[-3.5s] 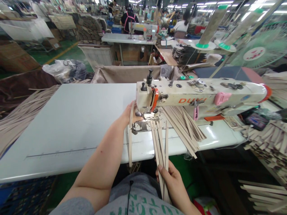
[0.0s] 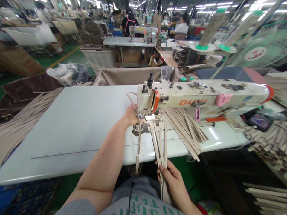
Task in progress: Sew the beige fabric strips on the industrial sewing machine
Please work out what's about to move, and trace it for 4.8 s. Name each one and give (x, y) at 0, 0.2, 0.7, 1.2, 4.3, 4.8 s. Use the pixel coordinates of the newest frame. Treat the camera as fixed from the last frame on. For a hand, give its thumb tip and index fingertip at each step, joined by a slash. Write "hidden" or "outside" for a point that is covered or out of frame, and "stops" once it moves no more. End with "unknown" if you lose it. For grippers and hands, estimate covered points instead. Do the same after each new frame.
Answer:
looped beige fabric strip: hidden (140, 134) (137, 135) (134, 136) hidden hidden
right hand: (159, 163)/(154, 163) (157, 163)/(156, 165) (154, 161)/(155, 159) (151, 157)/(153, 156) (157, 164)/(153, 162) (159, 162)/(157, 163)

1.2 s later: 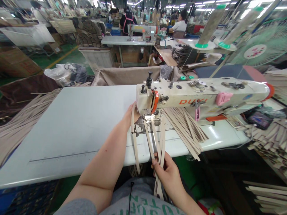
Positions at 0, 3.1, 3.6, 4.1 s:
right hand: (151, 157)/(153, 156) (157, 165)/(153, 162) (159, 163)/(157, 163) (155, 158)/(154, 154)

